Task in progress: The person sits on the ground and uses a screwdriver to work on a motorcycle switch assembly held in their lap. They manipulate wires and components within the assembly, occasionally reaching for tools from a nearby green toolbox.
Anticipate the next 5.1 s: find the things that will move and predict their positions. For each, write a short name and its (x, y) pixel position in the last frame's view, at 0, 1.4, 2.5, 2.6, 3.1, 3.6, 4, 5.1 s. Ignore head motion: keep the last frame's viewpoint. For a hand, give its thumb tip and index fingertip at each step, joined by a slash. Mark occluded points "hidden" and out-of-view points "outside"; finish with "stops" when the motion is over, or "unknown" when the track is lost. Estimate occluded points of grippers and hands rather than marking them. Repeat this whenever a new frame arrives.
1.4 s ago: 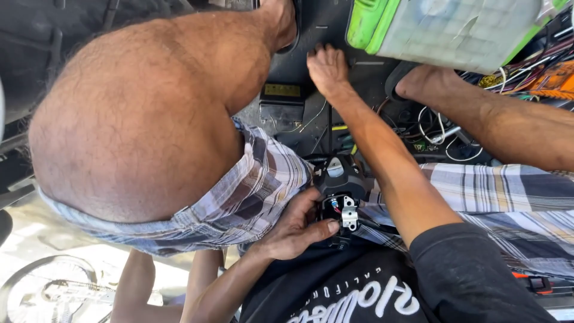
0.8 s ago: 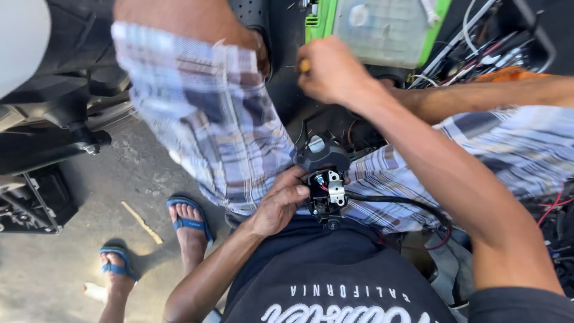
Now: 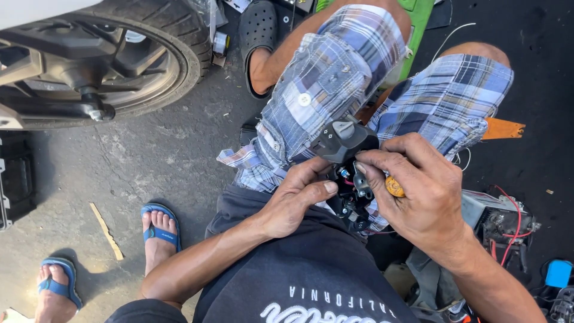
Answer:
black motorcycle switch assembly with cable: (347, 169) (319, 163) (352, 158) (353, 160) (356, 154) (355, 157) stops
black and orange screwdriver: (394, 186) (441, 142) (393, 179) (399, 180) (403, 184) (483, 185) (460, 177) (451, 193)
small silver metal bracket: (361, 185) (328, 175) (361, 175) (360, 178) (357, 182) (357, 189) stops
left hand: (334, 184)/(352, 156) (303, 160)/(317, 147) (339, 169)/(358, 150) (347, 172)/(357, 152) (359, 162)/(364, 134) (365, 171)/(362, 135) (365, 170)/(365, 141) (364, 171)/(366, 142)
right hand: (363, 161)/(363, 154) (358, 134)/(361, 152) (361, 155)/(368, 147) (364, 161)/(367, 154) (368, 165)/(367, 158) outside/(568, 189) (561, 180)/(538, 182) (534, 257)/(531, 259)

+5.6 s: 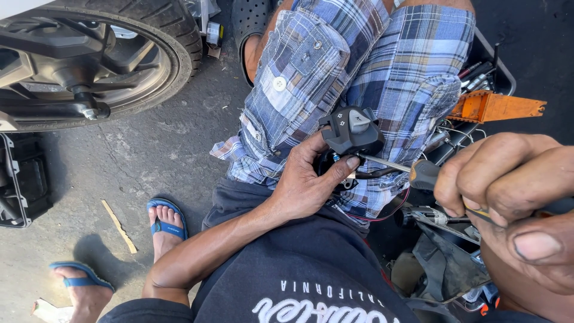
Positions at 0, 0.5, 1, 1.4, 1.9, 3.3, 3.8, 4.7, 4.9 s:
black and orange screwdriver: (435, 179) (419, 179) (424, 178) (436, 175) (447, 172) (432, 172) (444, 175) stops
small silver metal bracket: (349, 180) (349, 180) (349, 182) (350, 182) hidden (352, 166) (352, 165) (352, 168) (349, 173)
left hand: (355, 159)/(358, 131) (356, 159)/(359, 138) (355, 160)/(361, 135) (356, 161)/(362, 138) (362, 162)/(364, 130) (343, 171)/(352, 129) (347, 165)/(348, 125) (350, 163)/(352, 132) (351, 158)/(355, 139)
right hand: (528, 237)/(521, 246) (487, 276)/(463, 264) (521, 247)/(507, 249) (531, 236)/(518, 228) (520, 200)/(524, 182) (466, 195)/(469, 173) (488, 213)/(489, 190) (492, 203)/(495, 176) (484, 197)/(481, 173)

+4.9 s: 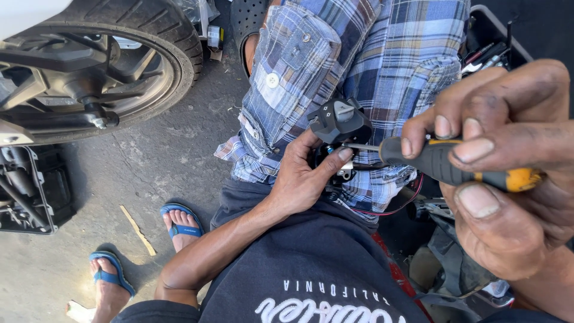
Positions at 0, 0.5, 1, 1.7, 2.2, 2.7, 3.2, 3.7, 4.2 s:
black motorcycle switch assembly with cable: (335, 140) (298, 148) (305, 150) (323, 138) (332, 136) (338, 132) (324, 126) (316, 121) (314, 120)
black and orange screwdriver: (429, 157) (389, 174) (383, 196) (403, 174) (368, 163) (370, 163) (403, 36) outside outside
small silver metal bracket: (346, 167) (301, 162) (308, 163) (335, 160) (333, 153) (331, 147) (330, 141) (323, 135) (325, 126)
left hand: (347, 151)/(351, 132) (293, 141)/(292, 129) (300, 138)/(300, 132) (334, 143)/(331, 129) (339, 151)/(343, 120) (345, 156)/(341, 126) (329, 132)/(331, 104) (319, 127)/(315, 94) (329, 153)/(319, 99)
right hand: (473, 182)/(468, 157) (357, 188)/(350, 156) (351, 193)/(347, 175) (371, 161)/(368, 145) (341, 149)/(353, 142) (352, 150)/(350, 142) (371, 41)/(368, 38) outside outside

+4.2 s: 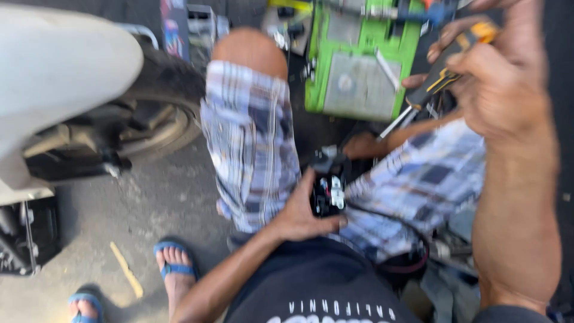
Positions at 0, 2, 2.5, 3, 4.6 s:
black motorcycle switch assembly with cable: (327, 186) hidden hidden (314, 164) (324, 188)
black and orange screwdriver: (432, 83) (419, 231) (411, 211) (458, 301) (470, 298)
right hand: (451, 64)/(482, 8) (409, 225)/(392, 228) (415, 191)/(394, 195) (498, 280)/(480, 267) (507, 278)/(459, 256)

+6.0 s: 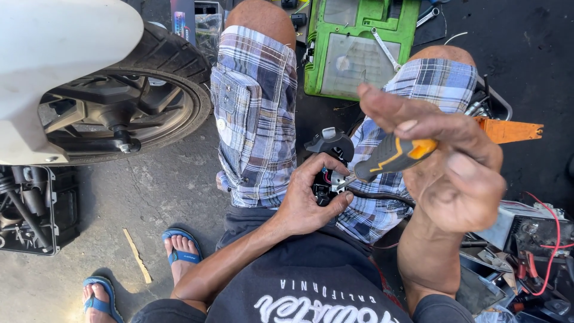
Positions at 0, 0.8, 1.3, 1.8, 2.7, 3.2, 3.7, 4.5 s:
black motorcycle switch assembly with cable: (330, 168) (323, 168) (321, 168) (320, 166) (309, 161) (319, 163) (320, 172) (310, 174)
black and orange screwdriver: (384, 160) (367, 167) (380, 158) (356, 193) (401, 168) (429, 154) (393, 49) (370, 210)
small silver metal bracket: (338, 181) (335, 179) (334, 181) (335, 177) (329, 177) (338, 173) (373, 58) hidden
left hand: (349, 192)/(344, 176) (344, 192)/(340, 166) (341, 194)/(339, 166) (336, 195)/(338, 159) (322, 185)/(323, 150) (330, 193)/(329, 137) (330, 200)/(327, 143) (315, 197)/(295, 145)
right hand: (449, 153)/(404, 132) (417, 166)/(370, 136) (434, 145)/(400, 132) (334, 195)/(337, 187) (337, 24)/(339, 20) (358, 182)/(325, 176) (383, 57)/(384, 49) (345, 212)/(346, 210)

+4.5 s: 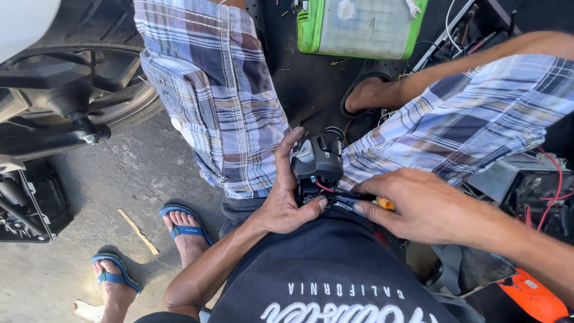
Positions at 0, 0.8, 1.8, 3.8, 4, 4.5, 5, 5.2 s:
black motorcycle switch assembly with cable: (317, 170) (322, 174) (320, 171) (319, 129) (321, 131) (299, 162) (300, 261) (301, 270)
black and orange screwdriver: (386, 204) (457, 214) (442, 214) hidden hidden outside (371, 186) (451, 223)
yellow zip tie: hidden hidden hidden hidden hidden outside (336, 214) (352, 197)
left hand: (324, 198)/(297, 133) (330, 195)/(309, 142) (323, 193)/(306, 141) (312, 124)/(321, 117) (310, 121)/(322, 116) (297, 182)/(294, 132) (299, 283)/(305, 314) (292, 291)/(308, 320)
right hand: (358, 208)/(358, 202) (358, 198)/(358, 185) (344, 202)/(350, 192) outside outside outside (354, 211)/(342, 199) (342, 224)/(336, 210)

